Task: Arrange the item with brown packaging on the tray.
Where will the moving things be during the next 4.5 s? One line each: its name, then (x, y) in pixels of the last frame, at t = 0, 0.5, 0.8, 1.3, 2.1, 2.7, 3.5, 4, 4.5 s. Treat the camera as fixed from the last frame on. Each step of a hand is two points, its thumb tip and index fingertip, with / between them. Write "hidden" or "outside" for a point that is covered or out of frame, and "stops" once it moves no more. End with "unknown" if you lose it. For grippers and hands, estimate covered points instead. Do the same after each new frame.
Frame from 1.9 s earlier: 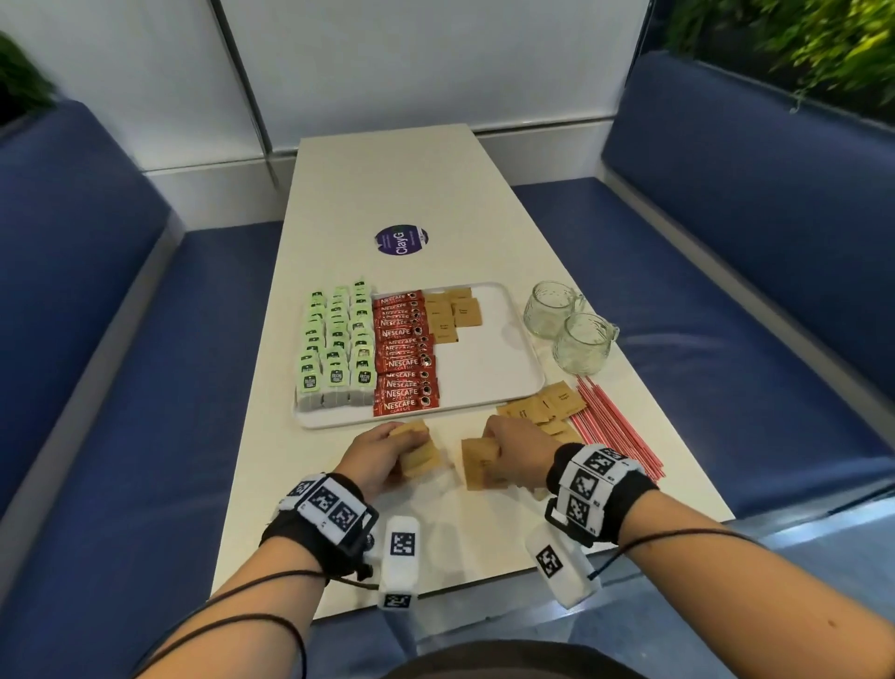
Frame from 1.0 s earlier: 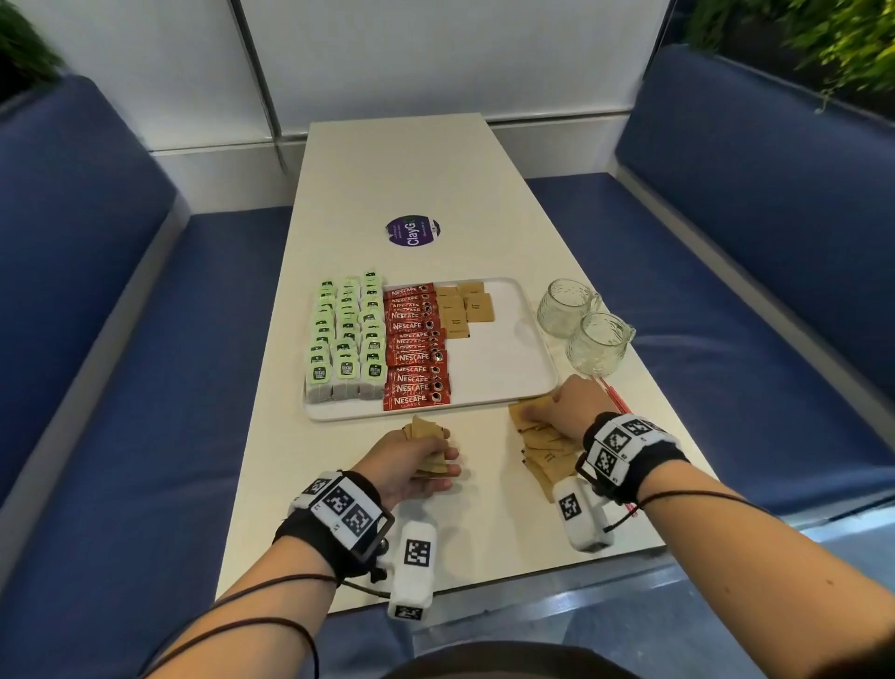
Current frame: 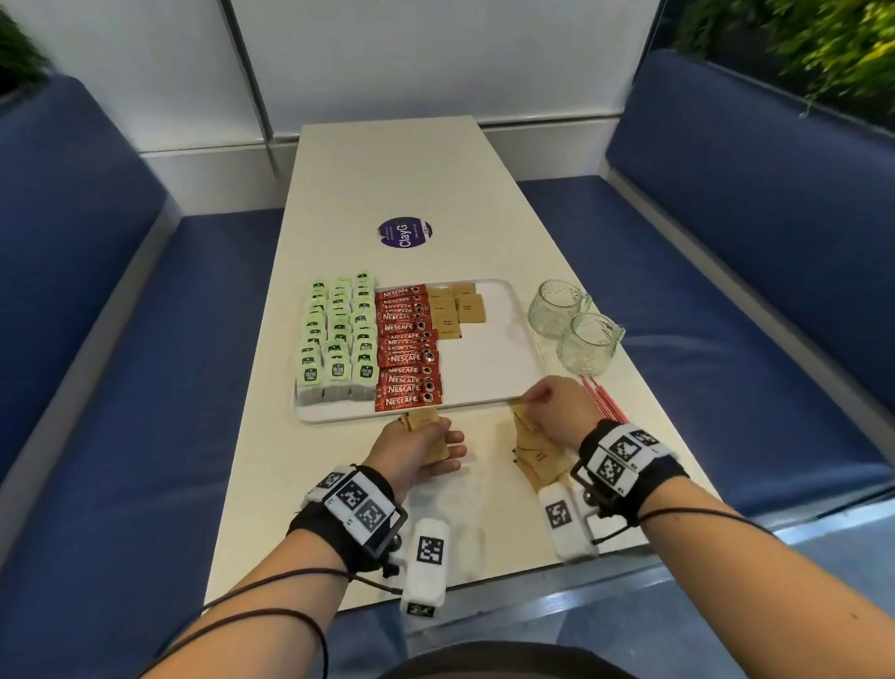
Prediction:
small stack of brown sugar packets: (428, 433) (424, 431) (427, 418) (410, 361) (392, 329) (401, 323) (394, 317) (374, 327) (378, 318)
brown sugar packet: (526, 419) (525, 413) (514, 410) (441, 362) (472, 318) (469, 305) stops
brown sugar packet: hidden hidden hidden hidden hidden hidden (426, 308) (455, 326) (448, 326)
left hand: (449, 422)/(451, 423) (447, 421)/(447, 422) (451, 412)/(448, 411) (430, 364)/(428, 359) (397, 326)/(402, 320) (420, 314)/(416, 322) (418, 322)/(415, 322) (379, 316)/(389, 316) (384, 314)/(388, 313)
right hand: (527, 413)/(523, 405) (522, 421)/(545, 419) (516, 410)/(540, 410) (450, 358)/(451, 363) (479, 311)/(481, 325) (433, 322)/(438, 326) (429, 310)/(437, 305) (467, 335)/(471, 336) (458, 331)/(467, 330)

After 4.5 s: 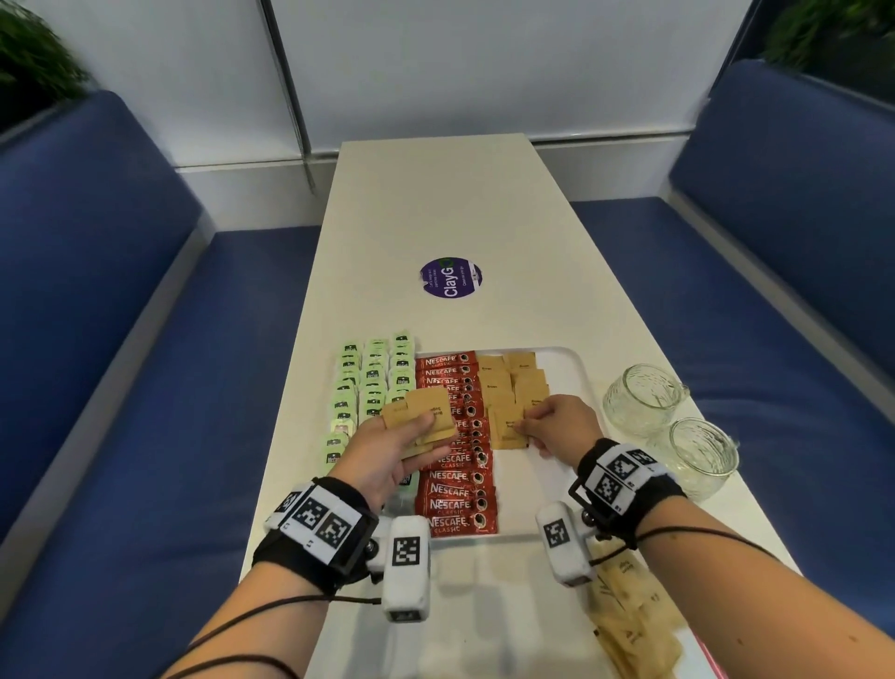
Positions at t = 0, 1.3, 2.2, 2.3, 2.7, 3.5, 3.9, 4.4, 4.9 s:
small stack of brown sugar packets: (422, 417) (456, 411) (447, 430) (453, 428) (473, 403) hidden hidden hidden hidden
brown sugar packet: hidden (500, 410) (542, 424) (542, 424) (541, 421) stops
left hand: (431, 416)/(435, 408) (485, 418)/(482, 413) (445, 404)/(457, 413) (453, 407)/(461, 414) (462, 398)/(456, 394) (455, 412)/(460, 405) (452, 418)/(458, 412) (505, 492)/(508, 484) (555, 576)/(547, 567)
right hand: (517, 423)/(529, 424) (505, 400)/(510, 405) (541, 411)/(563, 427) (534, 405)/(555, 410) (491, 436)/(485, 424) (527, 441)/(542, 456) (512, 443)/(527, 454) (591, 495)/(599, 488) (613, 572)/(633, 553)

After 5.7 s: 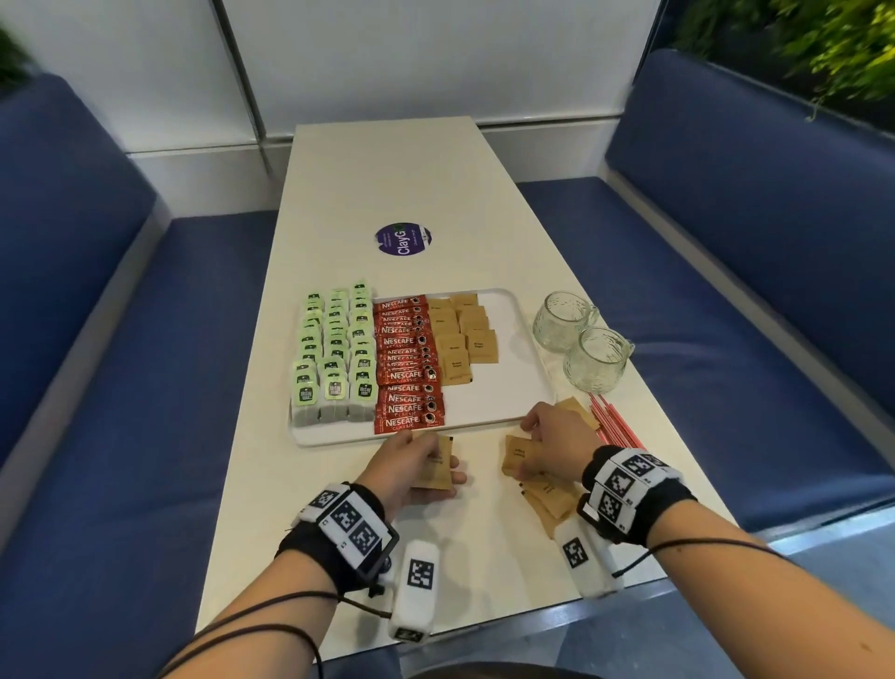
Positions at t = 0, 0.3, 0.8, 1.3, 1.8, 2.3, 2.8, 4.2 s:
small stack of brown sugar packets: (436, 463) (422, 438) (473, 448) (448, 425) (445, 413) (417, 364) (404, 335) (411, 318)
brown sugar packet: hidden hidden (562, 468) (538, 461) (476, 431) (469, 342) (488, 358) (483, 354)
left hand: (440, 443)/(442, 443) (440, 438)/(442, 441) (487, 428)/(490, 432) (474, 433)/(472, 433) (462, 431)/(465, 426) (445, 357)/(446, 359) (410, 340)/(411, 334) (440, 334)/(437, 336)
right hand: (512, 476)/(525, 432) (501, 458)/(512, 440) (542, 467)/(528, 435) (541, 470)/(535, 446) (476, 423)/(463, 399) (476, 340)/(481, 344) (486, 354)/(503, 360) (446, 329)/(456, 326)

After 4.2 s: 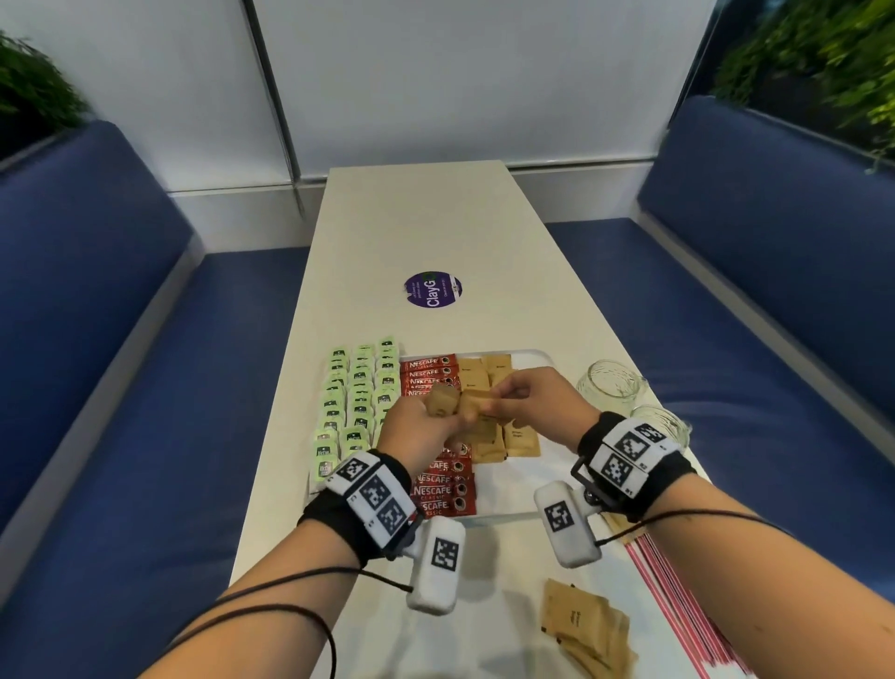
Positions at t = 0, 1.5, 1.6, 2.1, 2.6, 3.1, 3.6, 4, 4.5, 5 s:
small stack of brown sugar packets: (443, 402) (451, 419) (457, 419) (489, 413) (532, 454) (523, 451) stops
brown sugar packet: (478, 414) (491, 456) stops
small stack of brown sugar packets: hidden hidden hidden hidden hidden hidden hidden (578, 621) (551, 597) (523, 578)
brown sugar packet: hidden hidden hidden hidden hidden hidden hidden hidden (586, 642) (574, 604)
left hand: (474, 416)/(470, 416) (461, 408)/(460, 401) (467, 406)/(465, 398) (482, 428)/(469, 411) (490, 440)/(492, 415) (497, 447)/(488, 425) (501, 445)/(493, 419) (523, 538)/(517, 509) (541, 617)/(523, 562) (501, 581)/(496, 579)
right hand: (481, 409)/(491, 403) (474, 468)/(474, 441) (465, 451)/(476, 445) (490, 395)/(490, 397) (525, 430)/(525, 432) (520, 457)/(523, 423) (521, 447)/(535, 396) (565, 565)/(562, 526) (574, 622)/(566, 570) (572, 641)/(573, 569)

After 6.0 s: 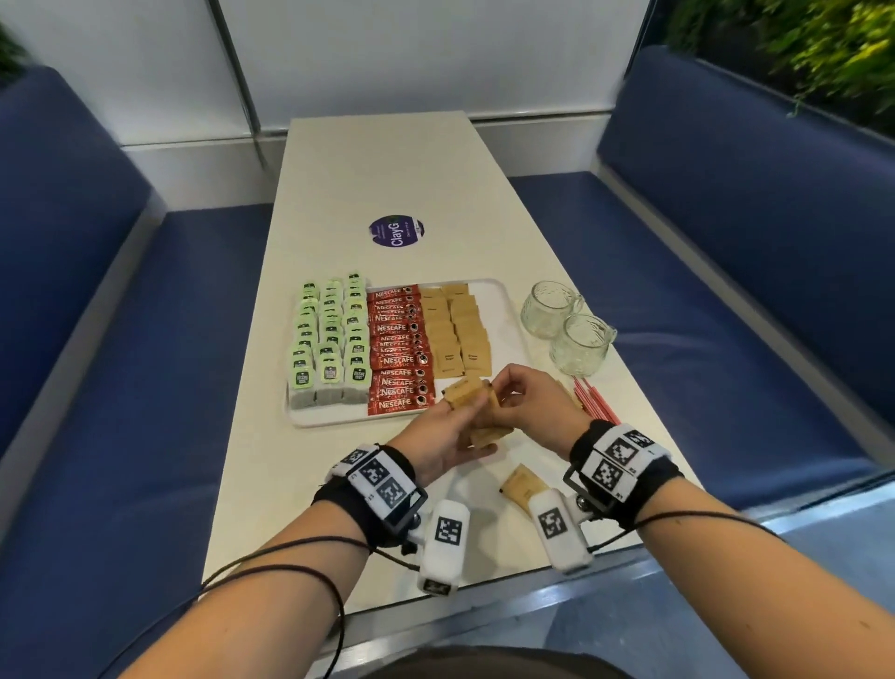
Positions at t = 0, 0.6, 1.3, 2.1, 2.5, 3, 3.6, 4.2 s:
small stack of brown sugar packets: (473, 402) (453, 431) (449, 407) (428, 358) (421, 346) (394, 330) (386, 334) (405, 338)
brown sugar packet: (524, 487) (530, 487) (470, 402) hidden hidden hidden hidden hidden
brown sugar packet: (558, 398) (558, 398) (554, 399) (549, 400) (547, 397) (467, 374) (449, 371) (452, 384)
left hand: (489, 393)/(500, 389) (457, 409)/(460, 416) (466, 370)/(474, 386) (448, 354)/(453, 356) (432, 346)/(436, 341) (407, 332)/(404, 329) (395, 334)/(397, 336) (430, 348)/(422, 334)
right hand: (477, 418)/(493, 397) (528, 504)/(508, 461) (471, 386)/(468, 381) (545, 396)/(555, 382) (534, 395)/(557, 387) (473, 376)/(470, 374) (449, 366)/(450, 358) (437, 328)/(438, 327)

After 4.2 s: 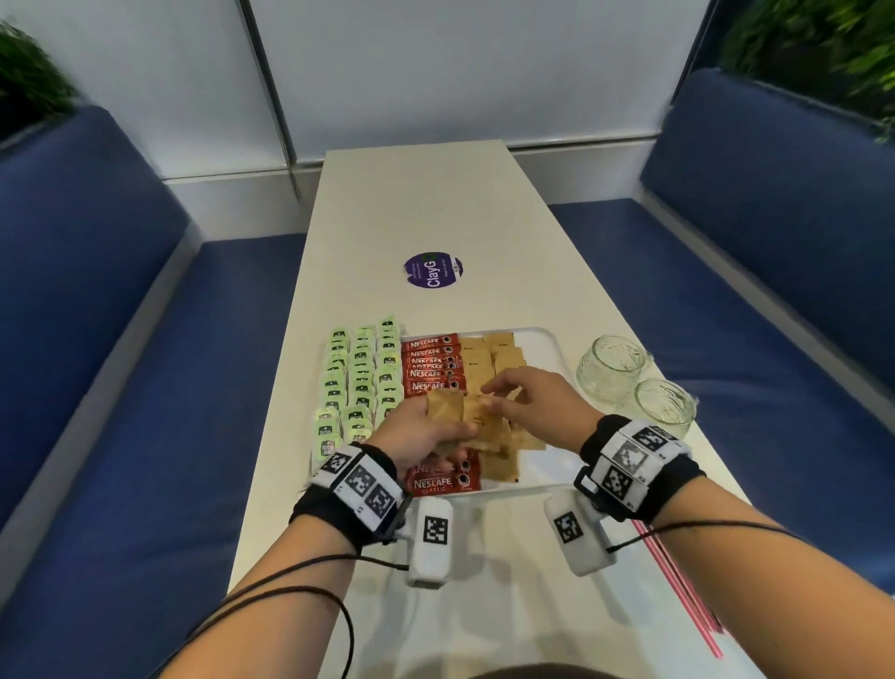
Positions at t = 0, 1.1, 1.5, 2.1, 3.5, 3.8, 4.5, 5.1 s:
small stack of brown sugar packets: (447, 412) (489, 390) (501, 426) (498, 415) (459, 410) (472, 408) (519, 446) (506, 429)
brown sugar packet: (482, 419) (520, 418) (547, 431) (534, 432) (544, 458) stops
left hand: (477, 424)/(467, 404) (501, 407)/(505, 388) (501, 446)/(498, 415) (507, 429)/(496, 412) (458, 393)/(467, 395) (461, 399)/(469, 403) (497, 442)/(494, 412) (491, 417)/(484, 417)
right hand: (485, 399)/(485, 395) (522, 415)/(523, 409) (553, 437)/(562, 442) (538, 433)/(549, 432) (545, 454)/(563, 458) (537, 424)/(555, 430) (537, 423)/(537, 430) (517, 438)/(520, 440)

